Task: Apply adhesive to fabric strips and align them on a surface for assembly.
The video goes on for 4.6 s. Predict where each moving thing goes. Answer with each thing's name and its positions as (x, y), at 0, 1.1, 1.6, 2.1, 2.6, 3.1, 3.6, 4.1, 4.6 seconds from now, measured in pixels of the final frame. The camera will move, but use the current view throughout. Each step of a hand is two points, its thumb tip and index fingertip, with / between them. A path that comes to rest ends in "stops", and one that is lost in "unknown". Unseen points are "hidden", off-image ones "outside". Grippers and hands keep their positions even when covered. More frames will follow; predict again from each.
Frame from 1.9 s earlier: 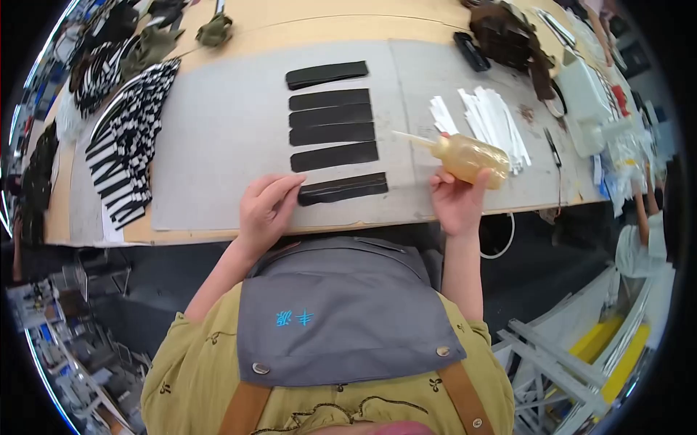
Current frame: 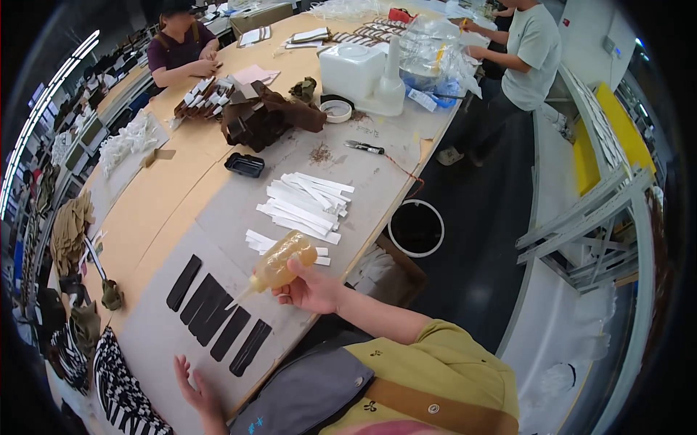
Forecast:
left hand: (196, 374)/(177, 358) (203, 391)/(192, 380) stops

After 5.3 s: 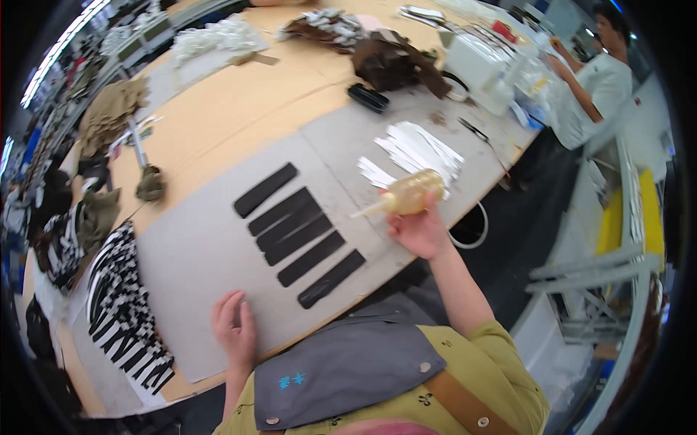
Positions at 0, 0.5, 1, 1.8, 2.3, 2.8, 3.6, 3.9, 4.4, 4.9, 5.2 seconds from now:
squeeze bottle of amber glue: (413, 194) (414, 181) (425, 197) (418, 227) (414, 236) (406, 242) (407, 229) (414, 237) (412, 233) (401, 231) (407, 235)
left hand: (243, 307)/(241, 295) (240, 298)/(234, 285) (286, 311)/(276, 289) (286, 313)/(280, 289) (285, 312)/(282, 290) (284, 312)/(282, 289) (276, 311)/(271, 289) (283, 314)/(279, 294) (275, 310)/(279, 291) (263, 310)/(272, 291) (267, 313)/(276, 294)
right hand: (433, 189)/(389, 188) (435, 182)/(398, 177) (443, 206)/(406, 179) (422, 244)/(407, 200) (405, 253)/(407, 210) (393, 260)/(399, 214) (412, 235)/(391, 223) (422, 242)/(398, 229) (425, 239)/(392, 220) (413, 238)/(382, 221) (421, 242)/(387, 224)

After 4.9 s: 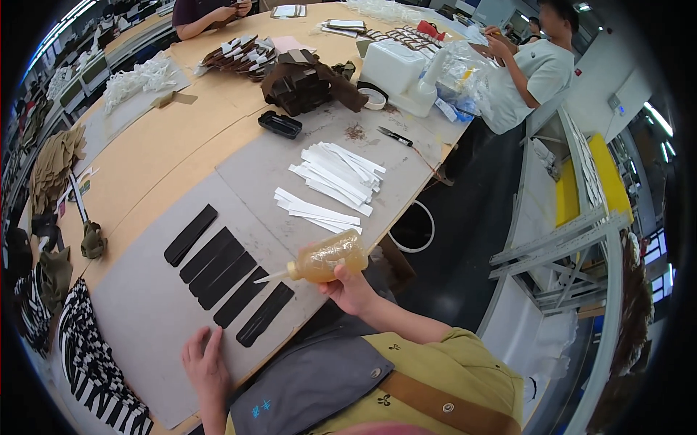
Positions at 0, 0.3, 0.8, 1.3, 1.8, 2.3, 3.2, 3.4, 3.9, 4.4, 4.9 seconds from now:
squeeze bottle of amber glue: (330, 258) (337, 261) (327, 259) (336, 264) (341, 266) (330, 274) (289, 307) (281, 316) (305, 311) (346, 261) (338, 275)
left hand: (215, 352)/(218, 334) (219, 355)/(222, 336) (214, 354)/(217, 333) (222, 350)/(222, 330) stops
right hand: (341, 265)/(312, 249) (349, 268)/(316, 252) (339, 263)/(313, 248) (341, 275)/(322, 242) (334, 288)/(332, 240) (320, 298)/(322, 246) (280, 341)/(276, 275) (277, 355)/(261, 288) (296, 350)/(283, 281) (336, 284)/(339, 234) (323, 301)/(330, 243)

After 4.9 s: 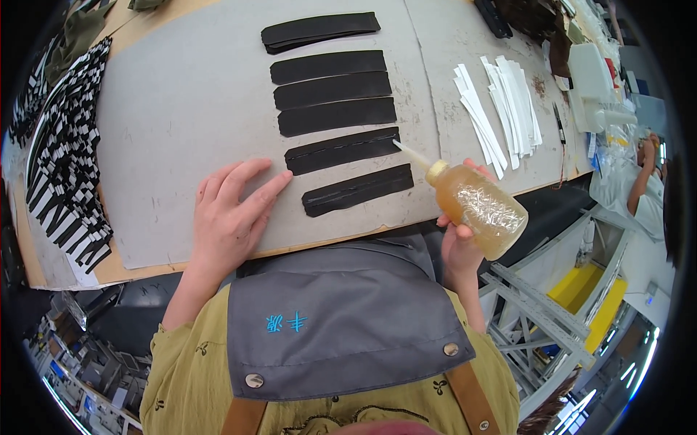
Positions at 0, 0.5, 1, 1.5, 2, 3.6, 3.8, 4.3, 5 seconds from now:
squeeze bottle of amber glue: (479, 208) (432, 212) (387, 203) (506, 164) (493, 144) stops
left hand: (263, 198)/(286, 175) (262, 205)/(287, 179) (266, 198)/(284, 177) (235, 182)/(242, 161) (223, 174)/(229, 161) (220, 169)/(225, 158) stops
right hand: (464, 231)/(477, 162) (412, 248)/(425, 157) (350, 240)/(369, 155) (524, 181)/(491, 134) (513, 158)/(475, 119) (509, 151)/(478, 126) (510, 150)/(479, 124) (507, 151)/(480, 134) (510, 152)/(472, 120)

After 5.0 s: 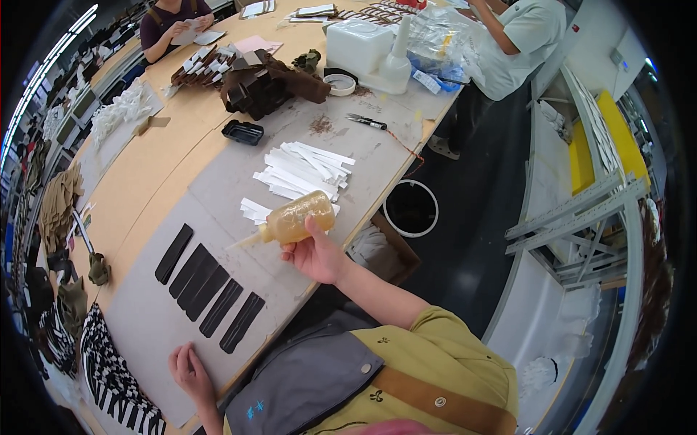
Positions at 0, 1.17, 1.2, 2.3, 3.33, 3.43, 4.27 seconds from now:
squeeze bottle of amber glue: (298, 217) (317, 225) (312, 231) (278, 259) (241, 297) (234, 303) (262, 286)
left hand: (190, 352)/(189, 345) (194, 334)/(190, 322) (194, 333)/(191, 321) (197, 333)/(196, 322) stops
right hand: (311, 213)/(277, 222) (333, 232)/(302, 200) (325, 243)/(299, 203) (259, 282)/(280, 229) (231, 333)/(236, 267) (231, 342)/(226, 275) (253, 328)/(255, 254)

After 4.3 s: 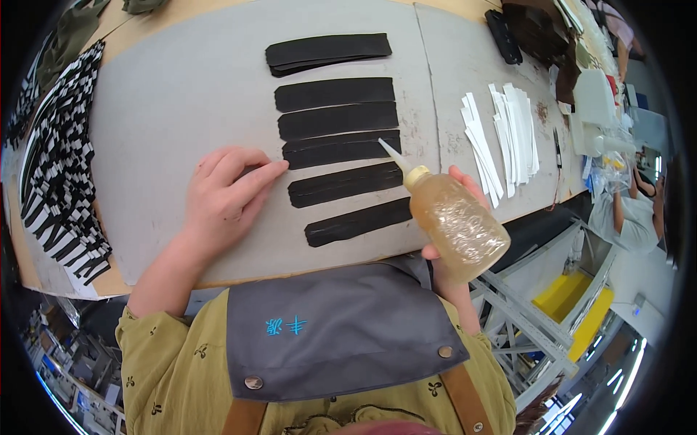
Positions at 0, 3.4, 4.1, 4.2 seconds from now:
squeeze bottle of amber glue: (457, 224) (402, 203) (476, 194) (472, 194)
left hand: (266, 177)/(283, 167) (256, 158)/(278, 139) stops
right hand: (400, 255)/(460, 172) (347, 240)/(391, 142) (446, 218)/(480, 148) (442, 218)/(474, 147)

